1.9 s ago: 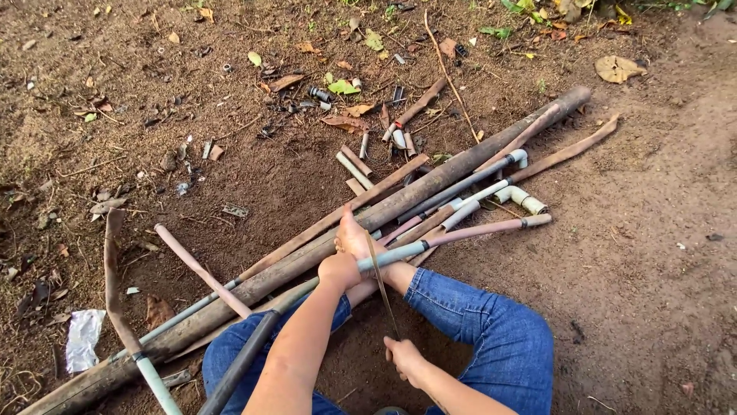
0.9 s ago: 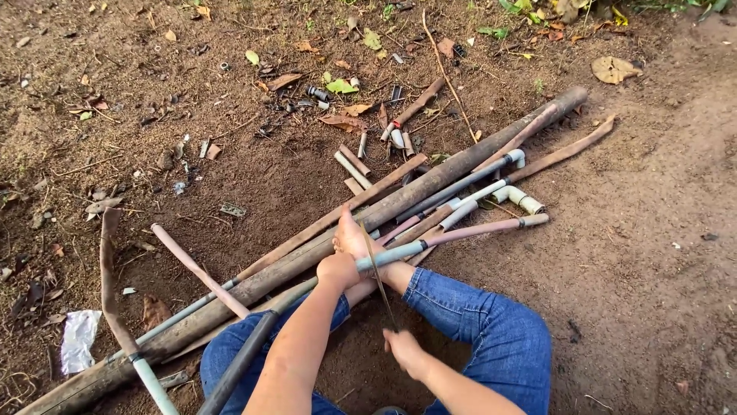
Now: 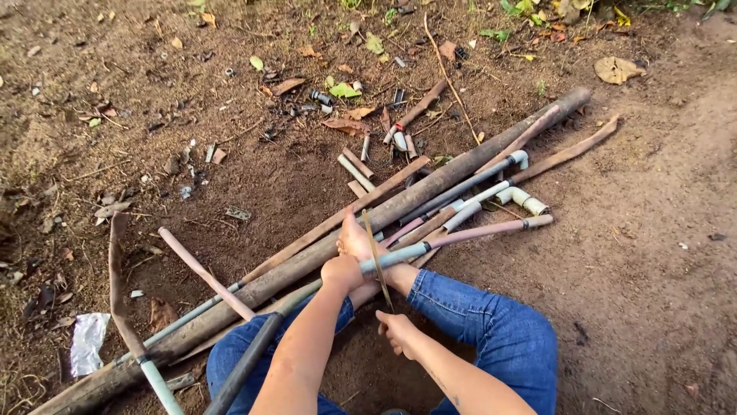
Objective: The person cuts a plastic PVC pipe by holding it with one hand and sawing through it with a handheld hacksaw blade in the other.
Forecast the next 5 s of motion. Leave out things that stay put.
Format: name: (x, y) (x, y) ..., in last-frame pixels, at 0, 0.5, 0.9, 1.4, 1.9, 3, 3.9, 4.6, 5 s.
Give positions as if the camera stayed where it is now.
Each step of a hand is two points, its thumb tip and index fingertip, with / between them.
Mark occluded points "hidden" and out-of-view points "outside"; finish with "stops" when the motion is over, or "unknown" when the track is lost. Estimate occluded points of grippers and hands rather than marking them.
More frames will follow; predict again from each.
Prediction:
hacksaw: (378, 262) (378, 260) (383, 279) (384, 288) (384, 292) (382, 289) (380, 280) (381, 285) (383, 292)
right hand: (379, 312)/(382, 333) (383, 311)/(382, 333) (390, 331)/(388, 354) (385, 341)/(386, 364) (383, 343)/(385, 365) (382, 340)/(381, 361) (384, 328)/(383, 350) (383, 337)/(382, 360) (384, 338)/(387, 361)

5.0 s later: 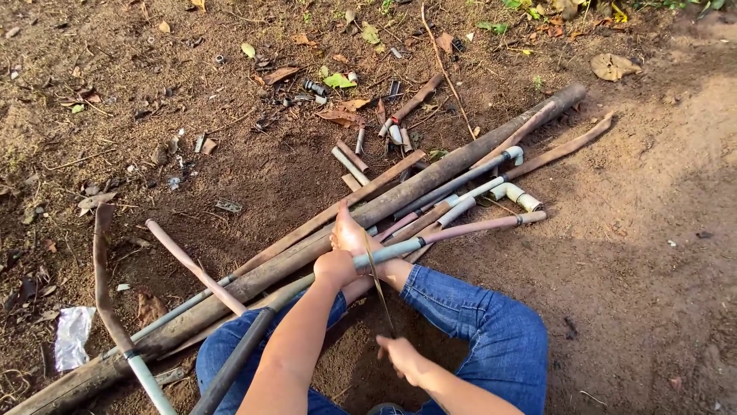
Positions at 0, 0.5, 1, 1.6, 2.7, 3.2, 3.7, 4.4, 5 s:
hacksaw: (378, 286) (374, 272) (371, 266) (374, 271) (385, 277) (384, 280) (374, 279) (372, 296) (374, 284)
right hand: (379, 331)/(382, 355) (381, 321)/(379, 342) (381, 319)/(376, 336) (382, 326)/(375, 347) (390, 330)/(384, 351) (387, 333)/(382, 354) (379, 334)/(380, 356) (373, 351)/(376, 371) (384, 334)/(383, 357)

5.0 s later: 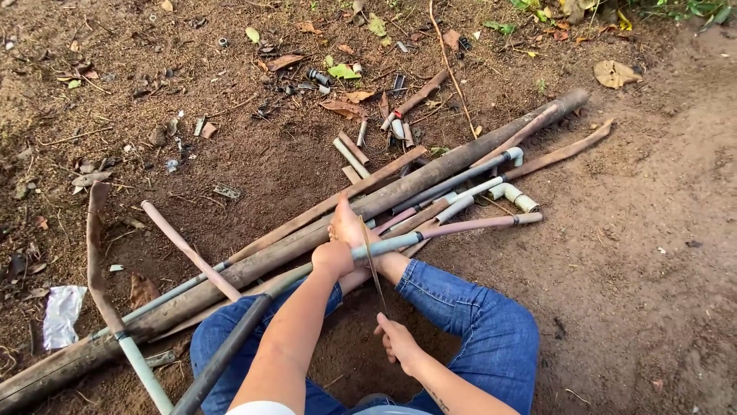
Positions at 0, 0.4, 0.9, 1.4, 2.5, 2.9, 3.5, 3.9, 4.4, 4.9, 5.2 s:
hacksaw: (373, 267) (373, 267) (371, 258) (370, 254) (369, 249) (366, 237) (366, 236) (370, 250) (371, 255) (373, 267) (367, 245)
right hand: (381, 316)/(378, 338) (390, 313)/(374, 327) (388, 305)/(375, 325) (385, 299)/(374, 322) (384, 294)/(373, 317) (382, 282)/(370, 303) (380, 280)/(368, 302) (384, 296)/(371, 317) (386, 303)/(372, 323) (387, 315)/(374, 336) (382, 292)/(370, 313)

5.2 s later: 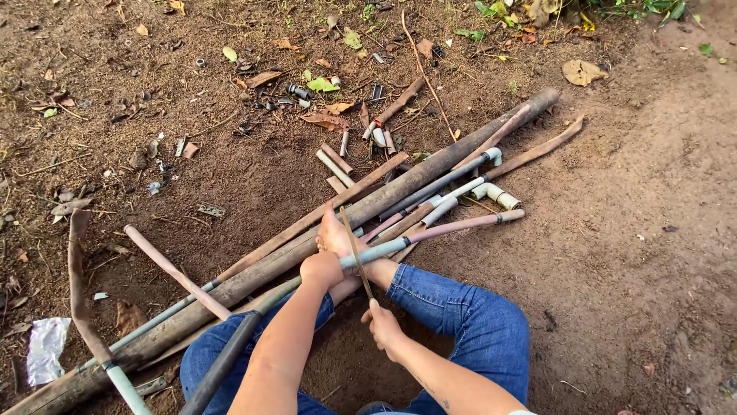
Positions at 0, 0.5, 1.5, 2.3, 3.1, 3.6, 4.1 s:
hacksaw: (357, 255) (354, 249) (362, 271) (360, 266) (366, 266) (369, 277) (369, 281)
long jointed black, blue and pink PVC pipe: (351, 262) (350, 260) (353, 263) (356, 280) (359, 272) stops
left hand: (335, 270)/(331, 272) (335, 269)/(331, 272) (340, 270)/(335, 274) (337, 286)/(337, 289) (343, 281)/(338, 284) stops
right hand: (375, 300)/(365, 322) (371, 292)/(360, 314) (375, 318)/(364, 340) (379, 320)/(369, 341) (384, 319)/(374, 340) (386, 332)/(378, 351) (386, 331)/(378, 351)

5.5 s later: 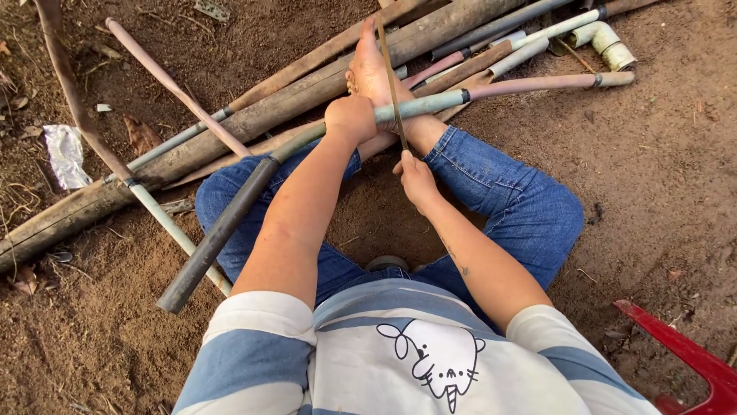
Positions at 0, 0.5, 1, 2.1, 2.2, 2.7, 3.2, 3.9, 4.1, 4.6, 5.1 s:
hacksaw: (391, 84) (391, 89) (397, 96) (396, 132) (398, 126) (392, 86) (393, 98) (388, 77) (391, 106) (389, 101) (389, 88)
left hand: (365, 123)/(361, 119) (364, 123)/(361, 119) (367, 122)/(364, 119) (364, 117)/(363, 111) (366, 115)/(363, 109) (364, 113)/(359, 116) (366, 114)/(360, 116) (364, 113)/(359, 105) stops
right hand: (409, 154)/(395, 175) (411, 156)/(397, 176) (416, 165)/(400, 184) (407, 181)/(395, 196) (408, 177)/(396, 194) (408, 147)/(395, 173) (408, 162)/(397, 184) (404, 137)/(390, 160) (406, 163)/(394, 184) (403, 162)/(394, 184) (405, 153)/(396, 178)

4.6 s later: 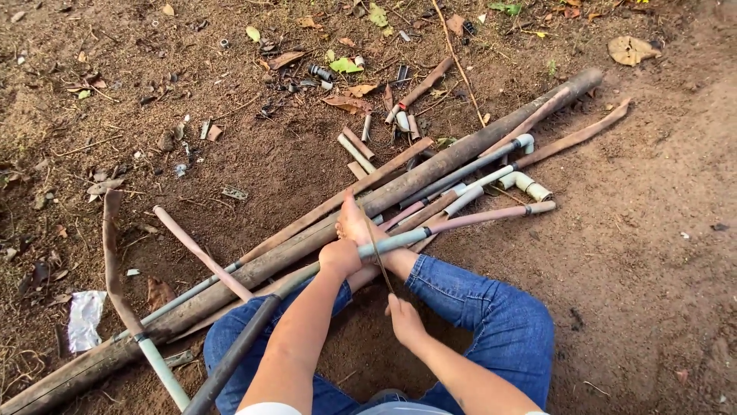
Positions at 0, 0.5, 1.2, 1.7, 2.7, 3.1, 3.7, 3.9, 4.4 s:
hacksaw: (375, 249) (374, 239) (384, 265) (379, 252) (372, 234) (374, 239) (374, 245) (376, 249) (371, 236)
right hand: (393, 296)/(389, 318) (394, 287)/(390, 312) (401, 313)/(389, 335) (396, 300)/(391, 322) (391, 279)/(387, 302) (391, 283)/(386, 306) (390, 292)/(383, 312) (394, 298)/(386, 320) (387, 282)/(380, 303)

